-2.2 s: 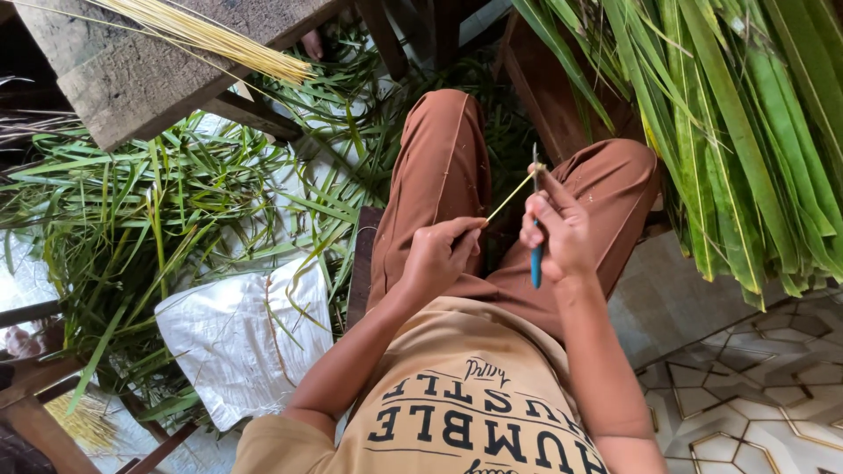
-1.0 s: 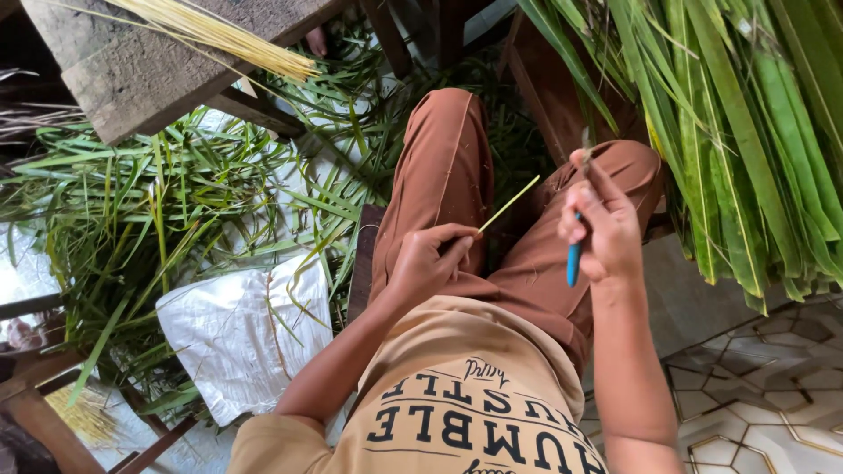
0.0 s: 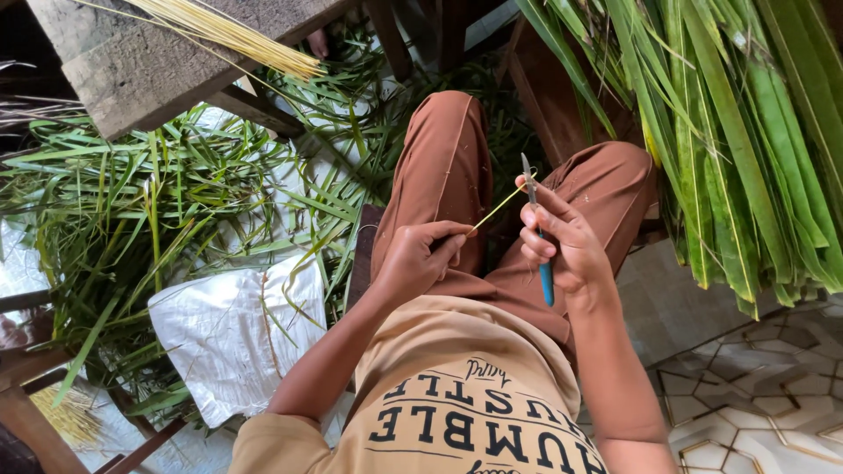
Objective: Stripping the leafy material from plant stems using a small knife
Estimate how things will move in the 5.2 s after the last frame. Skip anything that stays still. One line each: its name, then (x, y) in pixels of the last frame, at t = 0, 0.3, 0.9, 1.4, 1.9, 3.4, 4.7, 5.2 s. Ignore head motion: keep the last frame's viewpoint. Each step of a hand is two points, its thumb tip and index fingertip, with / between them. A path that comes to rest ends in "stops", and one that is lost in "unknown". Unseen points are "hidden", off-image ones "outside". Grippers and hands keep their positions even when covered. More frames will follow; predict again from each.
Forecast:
small knife with blue handle: (537, 229) (558, 215) (531, 241) (529, 238) (514, 237) (559, 225) (581, 215) (535, 205)
thin yellow leaf midrib: (498, 208) (481, 213) (503, 207) (491, 199) (492, 195) (504, 177) (477, 190) (301, 58)
left hand: (461, 237)/(472, 230) (442, 244)/(455, 236) (466, 238)/(477, 229) (456, 229)/(467, 221) (454, 220)/(465, 214) (465, 210)/(477, 200) (443, 209)/(450, 204) (304, 70)/(317, 57)
right hand: (538, 213)/(520, 179) (559, 197)/(548, 160) (528, 226)/(516, 189) (523, 220)/(524, 178) (512, 221)/(506, 185) (553, 198)/(552, 151) (580, 187)/(591, 150) (532, 187)/(530, 158)

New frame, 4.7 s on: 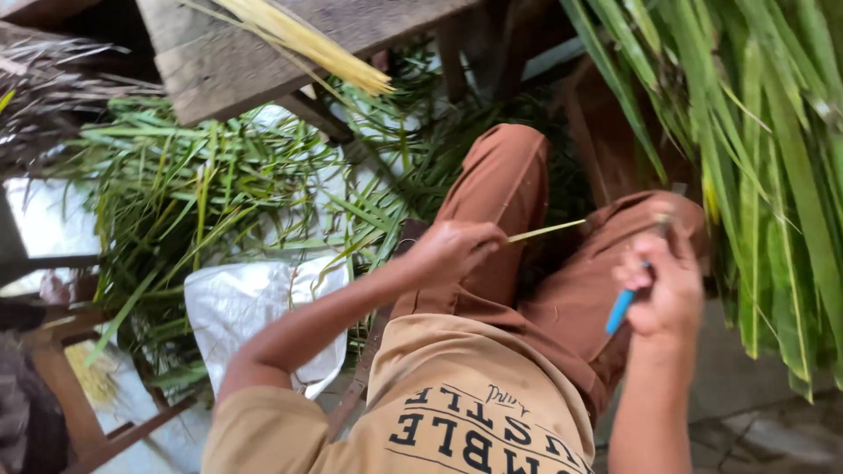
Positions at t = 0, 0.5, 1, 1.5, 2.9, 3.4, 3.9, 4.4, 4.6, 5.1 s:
small knife with blue handle: (639, 274) (587, 254) (588, 241) (735, 220) (663, 226) (547, 268) (547, 271) (549, 277) (546, 270) (544, 258)
thin yellow leaf midrib: (533, 233) (373, 81) hidden hidden hidden hidden hidden hidden hidden hidden
green palm leaflet with midrib: hidden hidden hidden hidden (682, 168) (633, 155) (646, 160) (671, 169) (650, 161) (606, 157)
left hand: (497, 247)/(504, 243) (374, 92)/(389, 83) (357, 88)/(363, 76) (553, 185)/(547, 197) (552, 272)/(562, 263) (532, 248)/(537, 249) (539, 254)/(538, 260) (534, 258)/(540, 264) (525, 254)/(524, 267) (515, 266)/(512, 279)
right hand: (641, 245)/(658, 210) (586, 235)/(587, 205) (569, 220)/(576, 195) (713, 217)/(722, 216) (655, 191)/(659, 182) (540, 260)/(544, 230) (540, 269)/(549, 232) (539, 271)/(543, 255) (540, 262)/(532, 255) (546, 254)/(544, 231)

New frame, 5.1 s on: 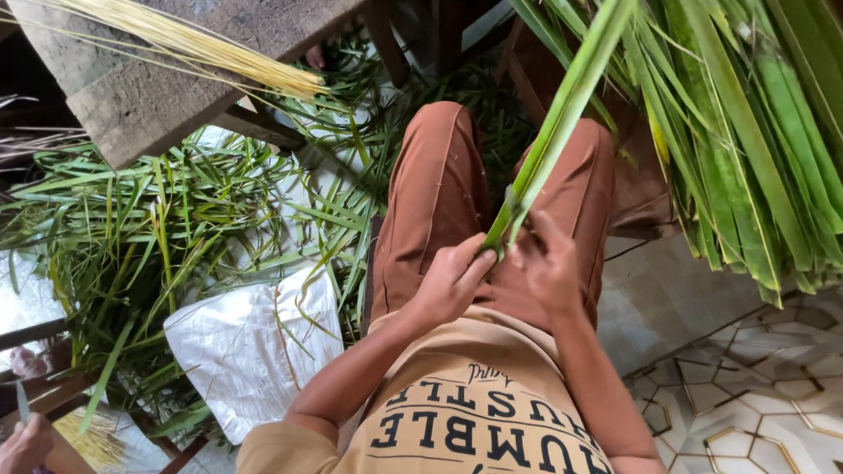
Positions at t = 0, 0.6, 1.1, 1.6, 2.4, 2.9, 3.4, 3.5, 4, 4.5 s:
small knife with blue handle: (518, 237) (518, 252) (518, 253) (516, 253) (529, 236) (518, 243) (530, 232) (520, 237) (537, 216) (515, 233)
green palm leaflet with midrib: (560, 125) (565, 126) (555, 131) (556, 133) (568, 134) (549, 148) (559, 152) (548, 156) (533, 183) (520, 190)
left hand: (490, 253)/(490, 266) (485, 263)/(479, 274) (537, 415)/(565, 384) (514, 357)/(536, 364) (481, 263)/(500, 242) (493, 251)/(513, 211) (481, 252)/(501, 227) (490, 245)/(503, 216) (474, 254)/(484, 253) (494, 231)/(508, 213)
right hand: (519, 233)/(513, 210) (514, 241)/(510, 217) (512, 235)/(511, 200) (510, 242)/(513, 213) (529, 226)/(532, 198) (511, 233)/(515, 199) (525, 220)/(531, 188) (518, 229)/(516, 200) (535, 204)/(541, 175) (509, 223)/(512, 194)

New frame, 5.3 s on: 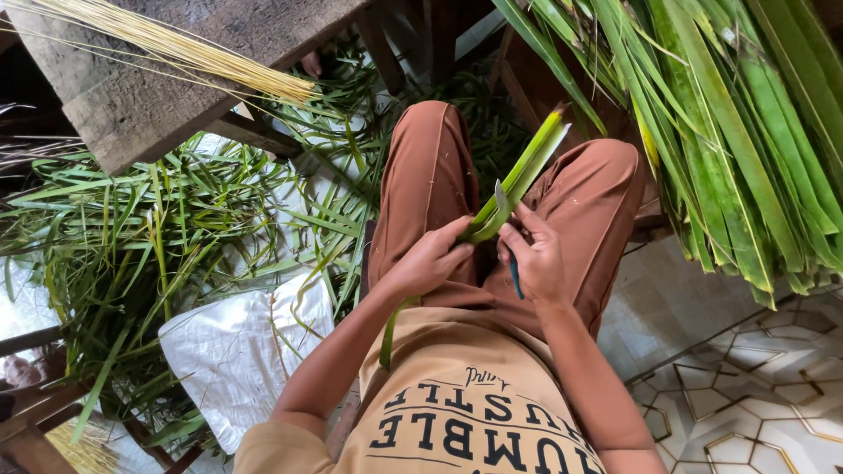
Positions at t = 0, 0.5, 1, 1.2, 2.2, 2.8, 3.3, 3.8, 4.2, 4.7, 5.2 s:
small knife with blue handle: (510, 240) (534, 216) (548, 219) (529, 234) (502, 256) (508, 248) (530, 230) (546, 194) (525, 230) (526, 249) (551, 239)
green palm leaflet with midrib: (485, 221) (450, 248) (472, 194) (482, 193) (502, 220) (498, 222) (494, 229) (466, 232) (478, 208) (496, 220) (469, 229)
left hand: (473, 248)/(485, 227) (438, 271)/(437, 277) (469, 213)/(472, 182) (483, 204)/(479, 177) (484, 226)/(491, 240) (484, 237)/(494, 227) (474, 256)/(487, 229) (448, 262)/(457, 233) (466, 235)/(475, 205) (474, 247)/(490, 226) (452, 246)/(467, 240)
right hand: (502, 227)/(507, 197) (532, 199)/(540, 169) (546, 201)/(555, 164) (527, 218)/(537, 180) (493, 250)/(490, 229) (505, 242)/(508, 210) (529, 215)/(535, 180) (547, 176)/(557, 140) (521, 214)/(530, 173) (522, 234)/(515, 193) (554, 220)/(559, 182)

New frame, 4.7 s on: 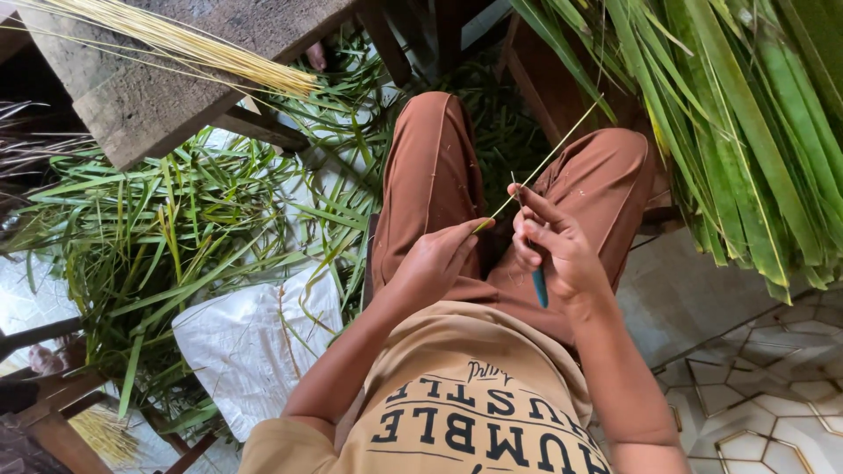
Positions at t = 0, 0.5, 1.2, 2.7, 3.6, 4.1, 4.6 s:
small knife with blue handle: (529, 241) (555, 231) (577, 216) (507, 267) (521, 258) (580, 224) (501, 261)
green palm leaflet with midrib: (498, 212) (471, 221) (472, 238) (485, 217) (475, 226) (468, 222) (487, 218)
left hand: (475, 239)/(492, 218) (454, 238)/(469, 232) (455, 254)/(463, 257) (459, 249)/(476, 224) (446, 250)/(464, 231) (447, 244)/(463, 222) (476, 238)/(484, 210)
right hand: (525, 226)/(518, 184) (558, 212)/(564, 172) (581, 199)/(575, 152) (500, 252)/(493, 208) (517, 240)/(513, 195) (587, 199)/(593, 155) (497, 243)/(497, 202)

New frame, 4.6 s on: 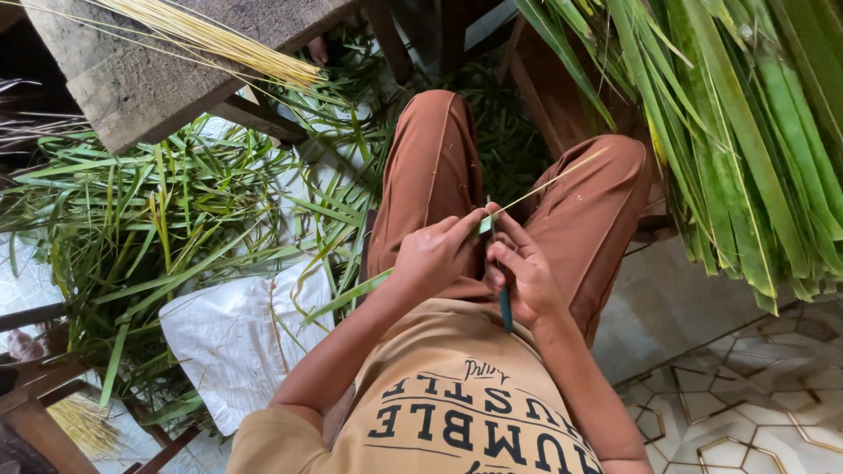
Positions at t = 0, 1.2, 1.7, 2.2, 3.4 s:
small knife with blue handle: (499, 263) (507, 263) (524, 245) (512, 245) (548, 233)
green palm leaflet with midrib: (487, 220) (533, 200) (540, 186) (536, 178) (529, 189)
left hand: (475, 240)/(485, 213) (481, 235)/(479, 248) (487, 245)/(498, 215) (463, 244)/(481, 216) (457, 250)/(474, 226)
right hand: (496, 246)/(497, 205) (495, 256)/(492, 221) (518, 230)/(519, 196) (503, 238)/(502, 200) (545, 220)/(533, 179)

